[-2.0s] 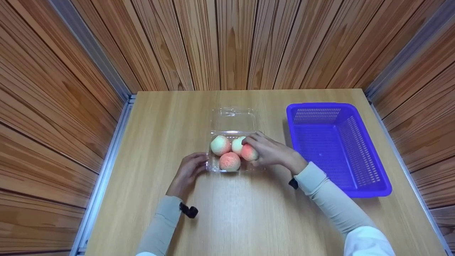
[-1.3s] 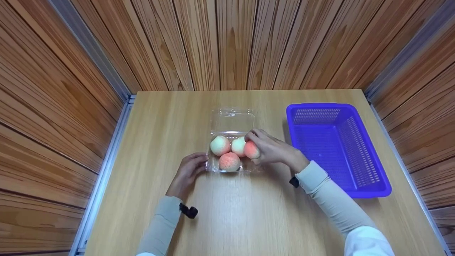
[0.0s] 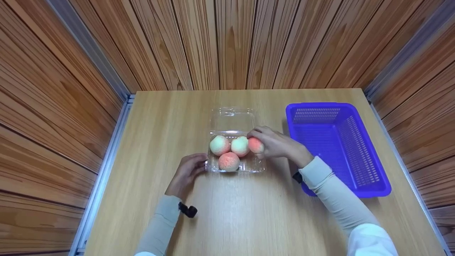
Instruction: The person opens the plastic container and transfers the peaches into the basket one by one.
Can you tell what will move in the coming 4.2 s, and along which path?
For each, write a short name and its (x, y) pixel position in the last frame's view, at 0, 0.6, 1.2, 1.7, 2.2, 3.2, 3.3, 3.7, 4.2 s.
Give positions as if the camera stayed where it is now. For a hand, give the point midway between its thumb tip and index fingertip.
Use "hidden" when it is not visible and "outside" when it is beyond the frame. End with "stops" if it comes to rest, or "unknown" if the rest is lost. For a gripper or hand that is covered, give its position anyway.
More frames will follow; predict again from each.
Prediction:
pink and cream peach: (257, 145) (260, 141) (264, 137) (267, 134) (270, 131) (277, 126) (278, 126) (280, 125) (283, 124)
right hand: (256, 149) (260, 146) (264, 141) (266, 137) (269, 135) (276, 129) (277, 128) (279, 128) (282, 126)

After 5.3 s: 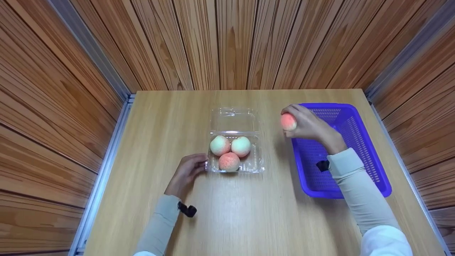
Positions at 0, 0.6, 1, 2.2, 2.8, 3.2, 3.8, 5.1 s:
pink and cream peach: (289, 122) (292, 122) (295, 122) (302, 122) (306, 122) (307, 122) (309, 122) (313, 124)
right hand: (288, 125) (291, 125) (294, 124) (300, 124) (304, 124) (305, 124) (307, 124) (310, 124)

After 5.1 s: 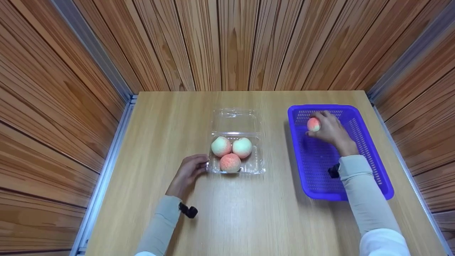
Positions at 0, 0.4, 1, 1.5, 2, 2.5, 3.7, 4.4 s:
pink and cream peach: (315, 125) (316, 126) (315, 127) (314, 128) (313, 130) (312, 132) stops
right hand: (312, 125) (313, 126) (313, 128) (313, 129) (312, 130) (310, 131) stops

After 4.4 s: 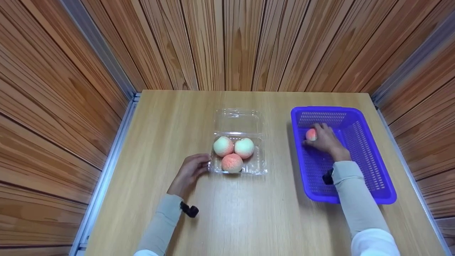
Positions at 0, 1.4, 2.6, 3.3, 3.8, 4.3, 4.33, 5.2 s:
pink and cream peach: (313, 135) hidden (325, 142) stops
right hand: (311, 135) (313, 133) (314, 130) (314, 129) (313, 129) (311, 126) (310, 126) (304, 124)

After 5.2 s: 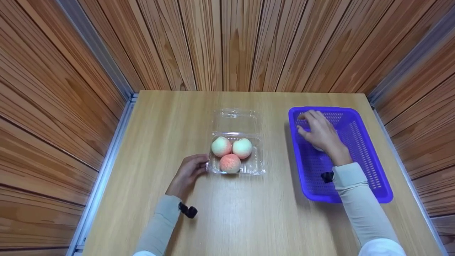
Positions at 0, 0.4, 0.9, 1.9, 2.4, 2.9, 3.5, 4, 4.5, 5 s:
right hand: (302, 124) (299, 124) (297, 125) (290, 124) (286, 125) (281, 126) (275, 128) (271, 130) (267, 133) (263, 135)

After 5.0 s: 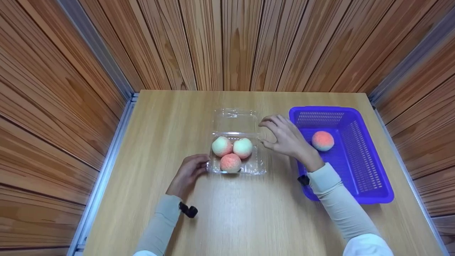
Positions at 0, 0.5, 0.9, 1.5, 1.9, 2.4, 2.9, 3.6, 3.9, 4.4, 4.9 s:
right hand: (264, 134) (260, 136) (257, 138) (253, 141) (251, 144) (248, 148) (246, 150) (244, 152) stops

